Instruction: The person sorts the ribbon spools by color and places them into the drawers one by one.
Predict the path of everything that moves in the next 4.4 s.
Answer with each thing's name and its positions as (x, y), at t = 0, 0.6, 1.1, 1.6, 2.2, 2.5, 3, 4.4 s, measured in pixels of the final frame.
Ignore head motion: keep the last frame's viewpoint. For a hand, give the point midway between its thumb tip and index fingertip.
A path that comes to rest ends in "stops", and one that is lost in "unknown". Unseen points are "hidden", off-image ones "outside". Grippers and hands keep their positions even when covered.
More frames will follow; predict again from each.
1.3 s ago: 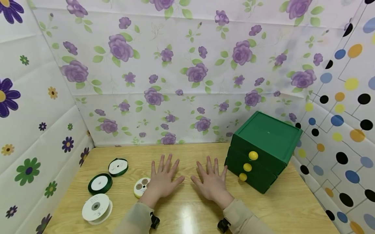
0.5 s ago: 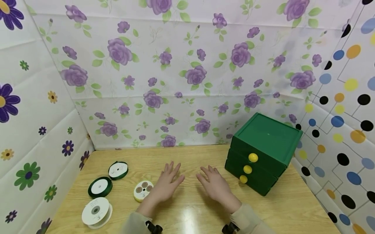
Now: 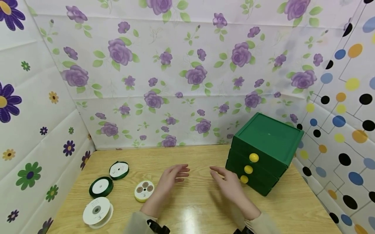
green three-drawer cabinet: (264, 153) (264, 153) (264, 153) (264, 153) (264, 153) (261, 153) (241, 152) (210, 145)
green drawer with yellow knob: (261, 149) (261, 149) (261, 149) (261, 149) (261, 149) (258, 150) (240, 150) (210, 146)
left hand: (183, 163) (189, 159) (200, 153) (205, 152) (205, 151) (205, 151) (199, 144) (185, 140)
right hand: (208, 167) (236, 162) (288, 149) (290, 151) (286, 150) (284, 150) (264, 146) (230, 135)

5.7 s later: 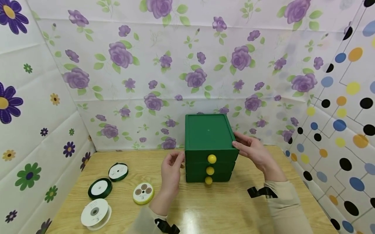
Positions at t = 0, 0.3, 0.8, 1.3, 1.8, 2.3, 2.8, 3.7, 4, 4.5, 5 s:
green drawer with yellow knob: (210, 148) (210, 148) (210, 148) (210, 148) (210, 148) (210, 148) (210, 148) (211, 148) (211, 148) (212, 155) (214, 162)
left hand: (182, 152) (196, 162) (209, 162) (211, 159) (211, 157) (211, 157) (211, 157) (212, 158) (212, 158) (214, 164) (215, 173)

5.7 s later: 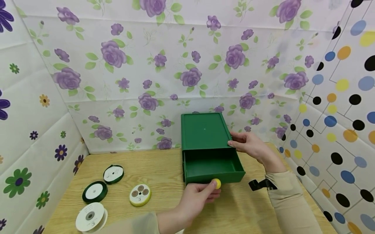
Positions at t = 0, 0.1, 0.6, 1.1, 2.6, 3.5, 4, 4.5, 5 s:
left hand: (215, 182) (215, 183) (216, 185) (216, 186) (169, 199) (149, 187) (144, 192) stops

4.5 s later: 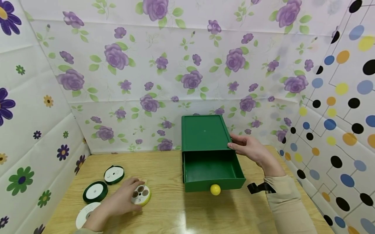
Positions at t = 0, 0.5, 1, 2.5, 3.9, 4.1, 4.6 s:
yellow ribbon spool: (140, 195) (140, 195) (140, 195) (141, 194) (178, 162) (185, 161) (198, 160)
left hand: (144, 194) (143, 194) (144, 193) (143, 191) (180, 161) (186, 160) (199, 160)

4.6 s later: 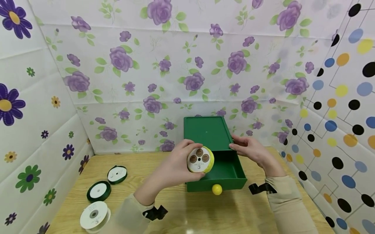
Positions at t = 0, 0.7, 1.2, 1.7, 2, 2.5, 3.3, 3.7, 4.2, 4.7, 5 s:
yellow ribbon spool: (200, 160) (210, 163) (213, 167) (213, 170) (214, 170) (215, 171) (213, 168) stops
left hand: (201, 160) (210, 161) (212, 166) (212, 169) (212, 169) (213, 170) (213, 161) (209, 159) (215, 197) (217, 209) (217, 203)

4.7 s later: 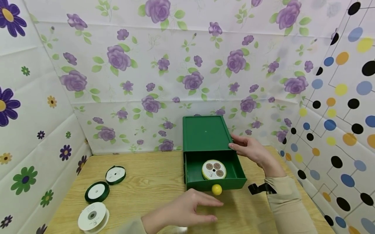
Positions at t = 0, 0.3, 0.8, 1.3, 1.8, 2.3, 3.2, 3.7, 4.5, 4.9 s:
green drawer with yellow knob: (214, 170) (214, 170) (214, 170) (214, 170) (213, 168) (212, 167) (211, 164) (211, 162) (210, 156) (209, 154)
left hand: (217, 209) (216, 203) (217, 192) (217, 191) (216, 187) (215, 185) (213, 179) (212, 174) (211, 166) (210, 164)

